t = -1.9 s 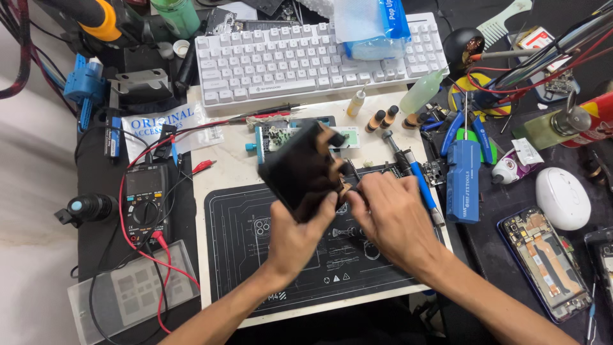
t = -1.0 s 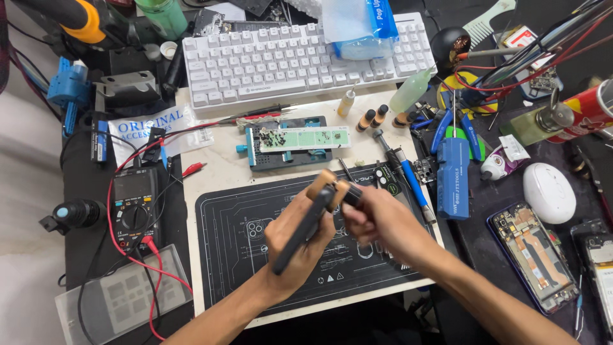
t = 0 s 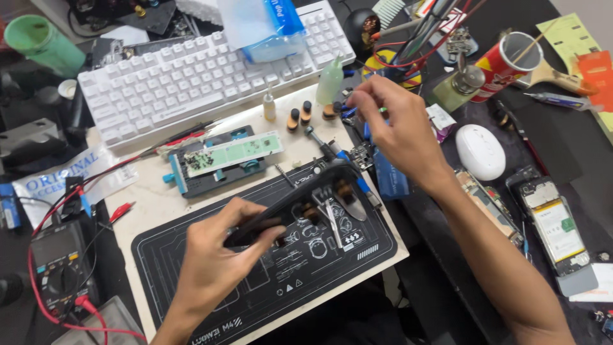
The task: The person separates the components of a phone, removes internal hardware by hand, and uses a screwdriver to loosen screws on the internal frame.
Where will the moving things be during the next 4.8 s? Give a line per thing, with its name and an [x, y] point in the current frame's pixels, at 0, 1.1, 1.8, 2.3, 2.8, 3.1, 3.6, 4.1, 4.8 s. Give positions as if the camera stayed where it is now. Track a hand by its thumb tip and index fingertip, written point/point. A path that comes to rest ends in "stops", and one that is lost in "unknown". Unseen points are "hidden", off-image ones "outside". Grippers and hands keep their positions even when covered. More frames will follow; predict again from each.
black smartphone: [287, 206] [277, 247] [288, 245] [248, 241] [259, 232] [263, 234] [255, 232] [287, 193] [259, 234]
copper screw clamp with black knob: [329, 112] [274, 195] [271, 205] [282, 206] [286, 202] [283, 204] [247, 185] [279, 134] [254, 181]
left hand: [281, 234]/[270, 213] [266, 222]/[271, 192] [274, 224]/[279, 204] [267, 234]/[253, 194] [259, 238]/[244, 196] [261, 238]/[246, 194] [244, 211]/[243, 178] [214, 182]/[226, 196] [264, 226]/[277, 189]
right hand: [357, 96]/[355, 102] [293, 201]/[276, 186] [289, 212]/[270, 197] [290, 220]/[304, 197] [298, 223]/[300, 225] [294, 219]/[301, 208] [273, 235]/[267, 215] [298, 188]/[280, 183] [312, 123]/[299, 107]

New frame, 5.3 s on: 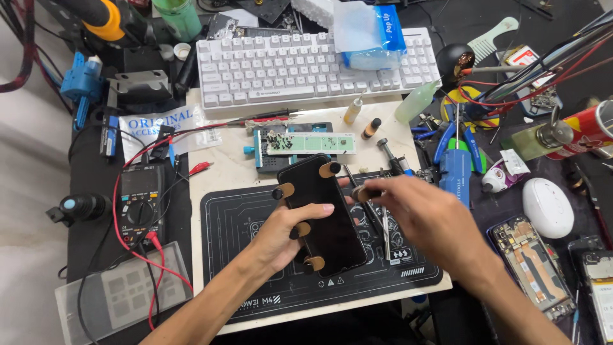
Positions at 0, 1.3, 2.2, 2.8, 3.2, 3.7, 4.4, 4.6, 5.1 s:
black smartphone: [322, 214] [319, 206] [316, 206] [313, 236] [315, 247] [310, 250] [297, 201] [313, 187] [309, 175]
copper screw clamp with black knob: [329, 170] [329, 170] [325, 167] hidden hidden hidden [301, 158] [321, 136] [318, 127]
copper screw clamp with black knob: [362, 194] [350, 194] [347, 198] [347, 205] [349, 213] [345, 212] [334, 194] [346, 174] [337, 166]
left hand: [330, 210]/[344, 182] [333, 206]/[331, 172] [331, 205]/[331, 174] [338, 222]/[341, 196] [338, 226]/[342, 205] [336, 226]/[338, 201] [311, 199]/[313, 179] [284, 188]/[313, 176] [325, 199]/[331, 187]
right hand: [381, 204]/[373, 185] [354, 207]/[365, 198] [356, 211]/[352, 187] [368, 213]/[370, 226] [365, 216]/[368, 223] [362, 213]/[364, 211] [335, 238]/[334, 224] [347, 223]/[340, 212] [373, 196]/[361, 184]

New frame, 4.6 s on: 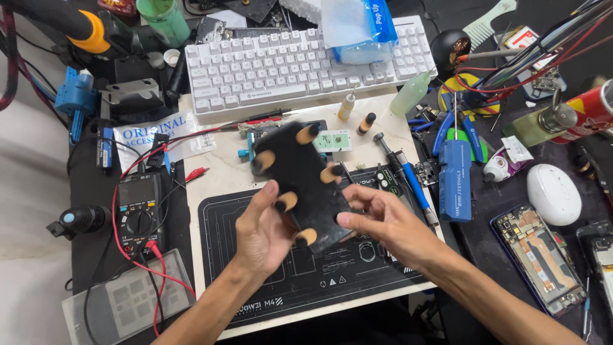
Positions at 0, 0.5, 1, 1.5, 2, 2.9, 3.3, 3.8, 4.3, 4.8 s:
black smartphone: [303, 187] [299, 174] [294, 176] [296, 173] [299, 177] [306, 181] [301, 181] [293, 204] [299, 199] [513, 250]
copper screw clamp with black knob: [307, 134] [304, 126] [304, 128] [305, 126] [313, 131] [337, 153] [333, 152] [331, 169] [344, 174] [566, 208]
copper screw clamp with black knob: [331, 172] [324, 165] [322, 167] [324, 166] [330, 172] [341, 184] [338, 184] [336, 192] [348, 197] [453, 198]
copper screw clamp with black knob: [366, 124] [366, 124] [359, 125] [345, 199] [337, 208] [338, 202] [341, 201] [343, 203] [382, 211] [506, 223]
left hand: [272, 189]/[302, 175] [316, 198]/[322, 185] [315, 211]/[326, 176] [315, 208]/[323, 186] [317, 210]/[315, 191] [326, 218]/[331, 220] [325, 219]/[329, 217] [325, 226]/[327, 230] [337, 228]/[338, 226] [456, 269]/[465, 259]
right hand: [339, 220]/[331, 209] [364, 192]/[351, 181] [364, 126]/[357, 113] [358, 211]/[348, 189] [352, 221]/[341, 198] [348, 215]/[356, 203] [348, 210]/[359, 212] [347, 212]/[358, 205] [383, 229]/[396, 242] [554, 310]/[540, 272]

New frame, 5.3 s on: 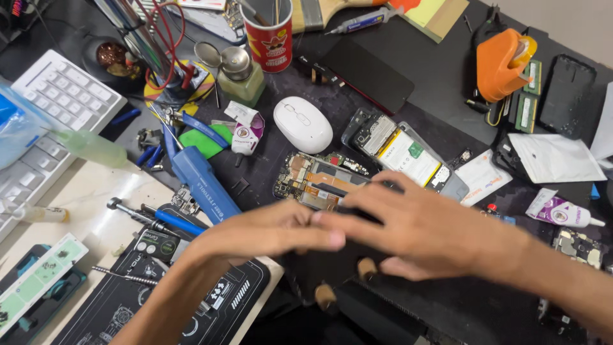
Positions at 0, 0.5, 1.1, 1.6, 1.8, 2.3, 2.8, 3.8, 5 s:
black smartphone: [330, 259] [420, 61] [411, 33] stops
copper screw clamp with black knob: [345, 90] [409, 28] [405, 11] outside stops
copper screw clamp with black knob: [316, 115] [390, 48] [379, 29] stops
copper screw clamp with black knob: [355, 125] [427, 67] [430, 68] stops
phone inner frame with orange flex cables: [321, 184] [321, 184] [321, 184] [321, 184] [321, 184] [331, 186] [348, 143] [334, 183] [278, 227]
left hand: [335, 241]/[308, 257] [304, 185]/[319, 165] [306, 193]/[326, 169] [285, 196]/[288, 188] [281, 209]/[288, 211] [293, 232]/[300, 227] [284, 286]/[310, 280] [293, 300]/[285, 263] [268, 222]/[279, 212]
right hand: [380, 265]/[325, 216] [426, 92]/[434, 39] [413, 66]/[420, 10] [347, 195]/[344, 146] [336, 226]/[330, 159] [348, 226]/[338, 155] [356, 198]/[352, 118] [347, 234]/[341, 141] [293, 200]/[298, 188]

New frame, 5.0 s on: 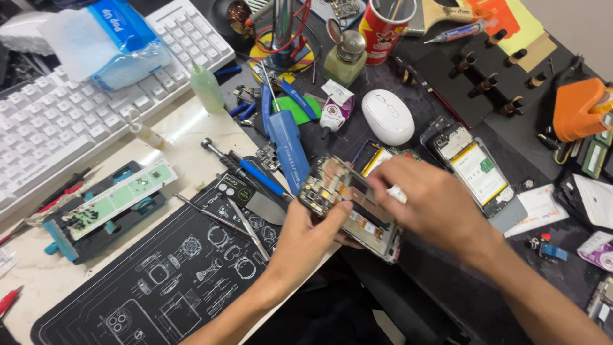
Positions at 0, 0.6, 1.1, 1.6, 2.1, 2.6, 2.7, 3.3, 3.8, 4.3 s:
phone inner frame with orange flex cables: [352, 209] [323, 204] [330, 250] [334, 263] [329, 279] [337, 261] [339, 257] [338, 260] [340, 258] [361, 249]
left hand: [350, 201]/[357, 195] [319, 197]/[323, 168] [320, 237]/[333, 206] [325, 249]/[340, 232] [329, 265]/[333, 258] [323, 249]/[333, 224] [313, 223]/[323, 221] [310, 213]/[314, 226] [309, 212]/[312, 227] [265, 185]/[321, 175]
right hand: [375, 186]/[381, 178] [369, 142]/[372, 134] [350, 177]/[344, 177] [325, 201]/[335, 213] [332, 215]/[340, 223] [335, 195]/[339, 206] [338, 192]/[340, 204] [336, 204]/[342, 213] [337, 202]/[341, 211] [356, 179]/[355, 193]

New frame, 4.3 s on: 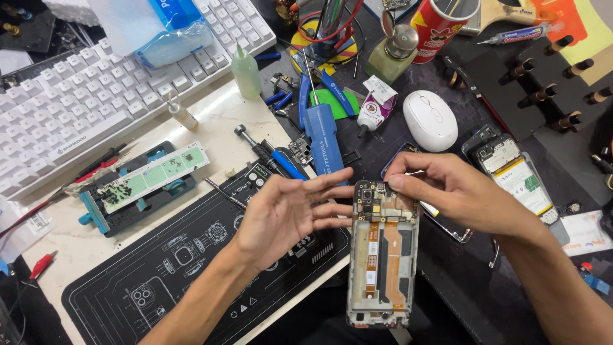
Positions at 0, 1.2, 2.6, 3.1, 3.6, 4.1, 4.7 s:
phone inner frame with orange flex cables: [383, 254] [326, 281] [313, 312] [314, 310] [314, 307] [328, 266] [328, 183]
left hand: [299, 177]/[355, 174] [330, 261]/[318, 138] [330, 298]/[367, 185] [338, 296]/[367, 179] [325, 286]/[360, 175] [326, 234]/[316, 125] [309, 179]/[275, 114]
right hand: [393, 183]/[389, 197] [365, 209]/[368, 186] [354, 248]/[342, 239] [361, 246]/[346, 235] [354, 241]/[344, 235] [383, 184]/[372, 168] [357, 205]/[344, 194]

